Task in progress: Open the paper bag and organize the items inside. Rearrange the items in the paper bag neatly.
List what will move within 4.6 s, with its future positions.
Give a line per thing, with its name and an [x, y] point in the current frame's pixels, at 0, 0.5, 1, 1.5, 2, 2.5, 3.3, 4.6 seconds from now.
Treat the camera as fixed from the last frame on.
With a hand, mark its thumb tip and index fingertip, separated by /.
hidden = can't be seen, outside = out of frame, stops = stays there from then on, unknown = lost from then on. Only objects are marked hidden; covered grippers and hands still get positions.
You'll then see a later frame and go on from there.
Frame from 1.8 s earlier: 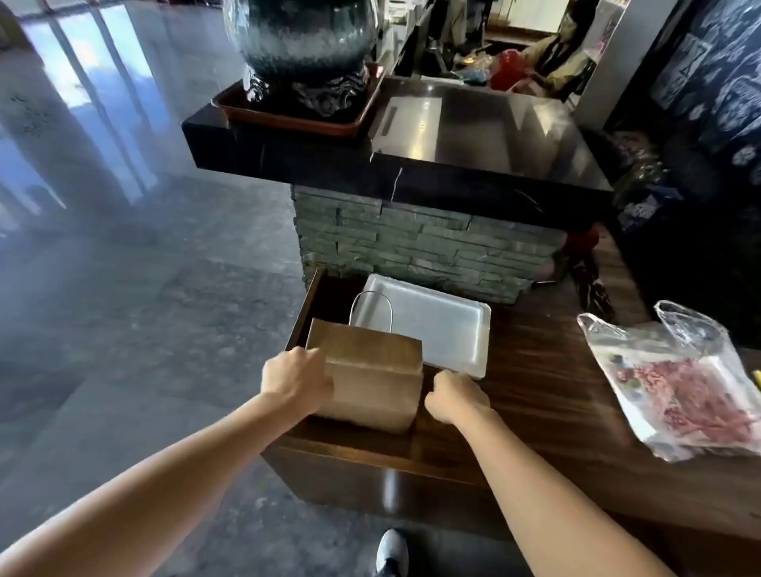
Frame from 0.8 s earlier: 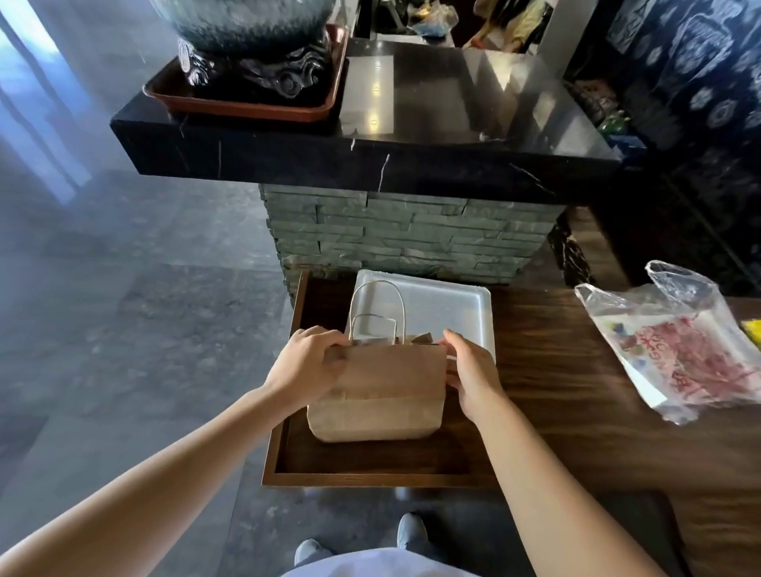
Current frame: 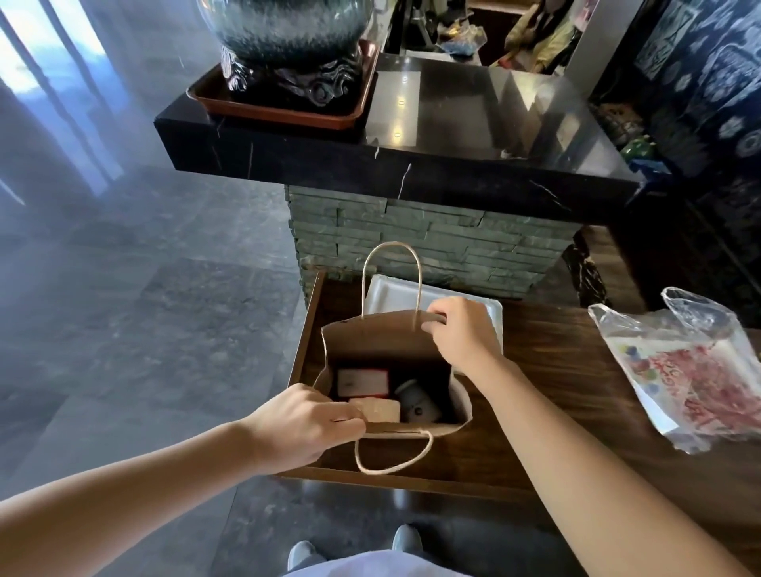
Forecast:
brown paper bag: [392, 376] [398, 387] [399, 394] [395, 392] [390, 390] [389, 398] [392, 398] [394, 378]
red box with barcode: [376, 410] [376, 410] [376, 410] [376, 410] [376, 410] [361, 413] [363, 406] [417, 353]
left hand: [338, 409]/[348, 429] [348, 437]/[374, 437] [369, 431]/[395, 430] [346, 437]/[351, 435] [333, 437]/[352, 445] [325, 434]/[335, 448] [326, 430]/[340, 444] [338, 421]/[352, 429]
right hand: [424, 323]/[431, 332] [434, 333]/[432, 330] [384, 377]/[376, 373] [378, 398]/[372, 371] [375, 421]/[345, 372] [370, 428]/[346, 379] [370, 424]/[362, 395] [379, 371]/[364, 350]

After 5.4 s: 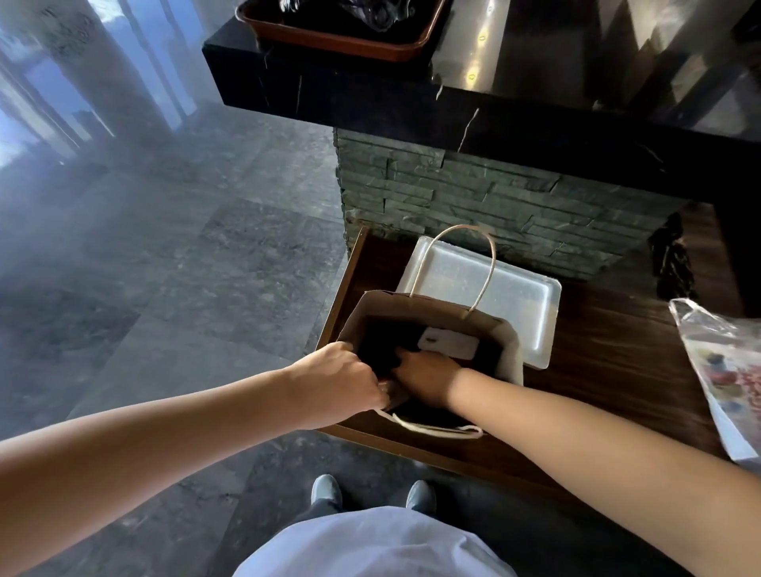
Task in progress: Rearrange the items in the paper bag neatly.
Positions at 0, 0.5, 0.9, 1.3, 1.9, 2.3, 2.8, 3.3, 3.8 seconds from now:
brown paper bag: [428, 359] [434, 363] [440, 361] [439, 351] [444, 352] [443, 351] [444, 345] [445, 349] [447, 353]
red box with pale end: [381, 361] [381, 362] [401, 381] [412, 355] [424, 363] [418, 372] [407, 374] [483, 413] [483, 413]
left hand: [360, 380]/[387, 391] [365, 391]/[376, 401] [360, 379]/[391, 388] [364, 353]/[379, 372] [365, 383]/[369, 395] [368, 380]/[373, 394] [369, 388]/[374, 398] [369, 382]/[374, 393] [371, 387]/[380, 397]
right hand: [399, 381]/[394, 375] [386, 361]/[382, 361] [388, 366]/[378, 376] [423, 360]/[429, 343] [434, 358]/[415, 348] [433, 366]/[410, 349] [419, 340]/[413, 343] [421, 327]/[410, 311] [447, 365]/[453, 338]

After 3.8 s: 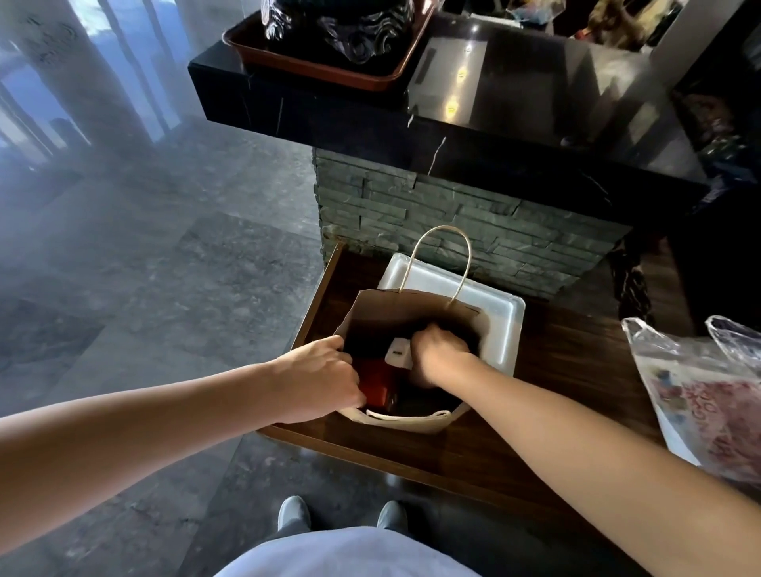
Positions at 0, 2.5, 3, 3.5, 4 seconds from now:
brown paper bag: [411, 360] [444, 380] [446, 395] [449, 395] [441, 384]
red box with barcode: [401, 353] [412, 379] [412, 379] [412, 379] [390, 384]
dark cylindrical can: hidden [461, 405] [467, 411] [457, 423] [457, 423]
left hand: [338, 393]/[346, 403] [383, 400]/[394, 400] [369, 430]/[382, 436] [374, 433]/[389, 436] [371, 423]/[384, 427]
right hand: [413, 374]/[420, 348] [436, 400]/[442, 390] [461, 416]/[455, 388] [462, 408]/[455, 396] [390, 421]/[387, 373]

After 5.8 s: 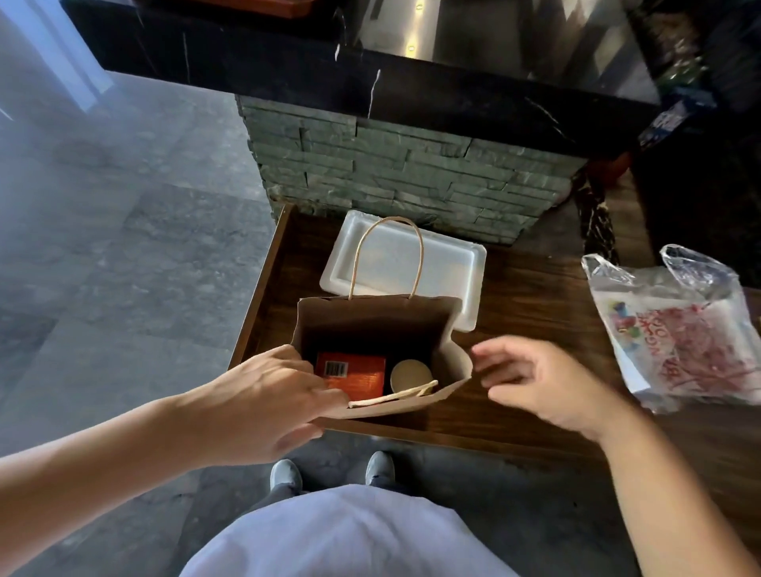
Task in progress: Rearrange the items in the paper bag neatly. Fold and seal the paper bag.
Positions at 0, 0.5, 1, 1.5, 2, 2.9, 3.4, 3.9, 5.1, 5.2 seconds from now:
left hand: [320, 436]/[341, 411] [319, 412]/[308, 346] [320, 409]/[308, 359] [317, 370]/[327, 357] [325, 383]/[320, 303] [321, 400]/[322, 347] [325, 383]/[337, 352] [301, 332]/[311, 307] [333, 322]/[337, 330] [358, 345]/[343, 347]
right hand: [490, 398]/[471, 352] [441, 421]/[449, 389] [443, 405]/[448, 359] [433, 383]/[444, 346] [434, 377]/[447, 320] [433, 405]/[428, 365] [432, 393]/[426, 363] [473, 356]/[464, 327] [470, 337]/[451, 343] [444, 340]/[435, 348]

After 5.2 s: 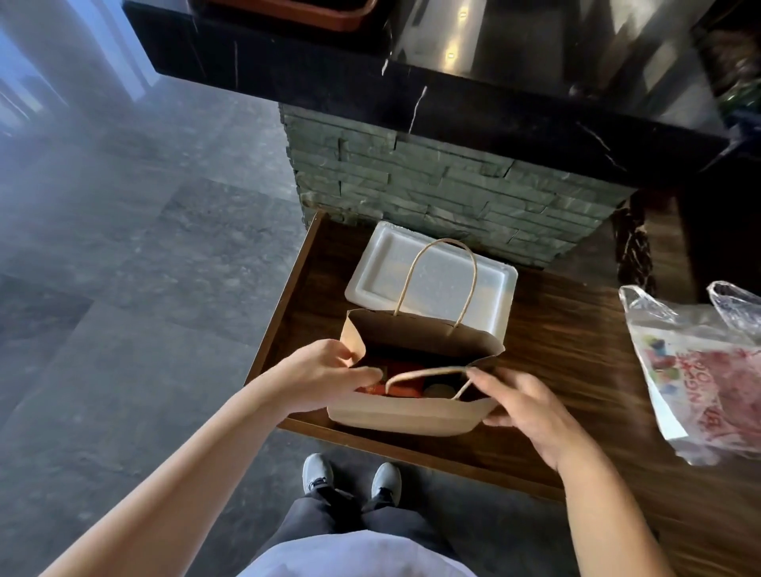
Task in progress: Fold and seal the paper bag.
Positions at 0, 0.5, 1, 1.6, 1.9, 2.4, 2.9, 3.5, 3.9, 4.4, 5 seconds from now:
brown paper bag: [414, 376] [409, 381] [405, 373] [411, 380] [405, 386] [403, 391] [398, 401] [396, 399] [394, 398] [399, 400] [292, 418]
left hand: [382, 369]/[366, 367] [287, 367]/[290, 379] [330, 345]/[342, 355] [335, 367]/[354, 350] [338, 392]/[361, 364] [346, 351]/[338, 359] [353, 372]/[356, 354] [353, 391]/[355, 386] [361, 388]/[367, 378] [344, 388]/[354, 376] [204, 421]/[203, 409]
right hand: [472, 374]/[461, 378] [507, 394]/[508, 405] [483, 383]/[481, 390] [488, 424]/[471, 373] [459, 407]/[459, 390] [458, 382]/[470, 380] [452, 399]/[455, 382] [431, 422]/[432, 411] [430, 416]/[424, 400] [451, 424]/[455, 413] [373, 386]/[372, 374]

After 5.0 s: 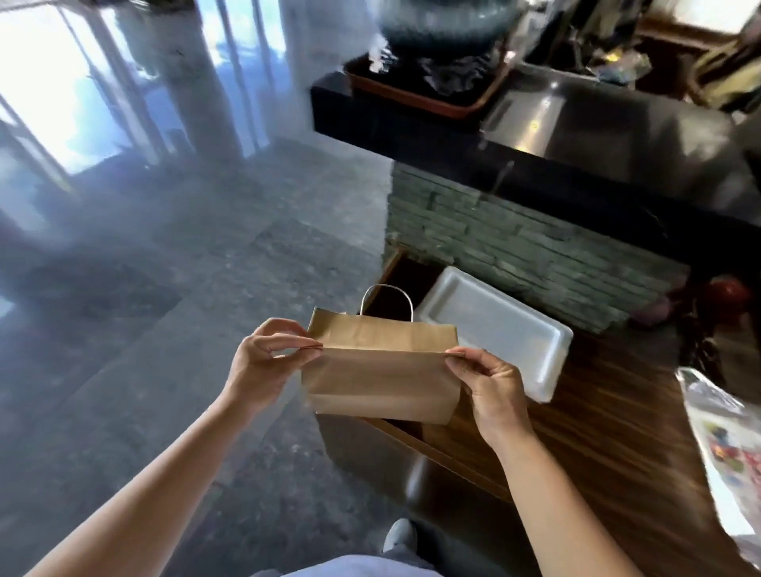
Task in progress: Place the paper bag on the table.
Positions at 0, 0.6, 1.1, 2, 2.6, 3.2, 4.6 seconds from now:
brown paper bag: [380, 369] outside hidden hidden hidden hidden hidden
left hand: [320, 352]/[321, 343] outside unknown
right hand: [445, 361]/[447, 351] outside unknown

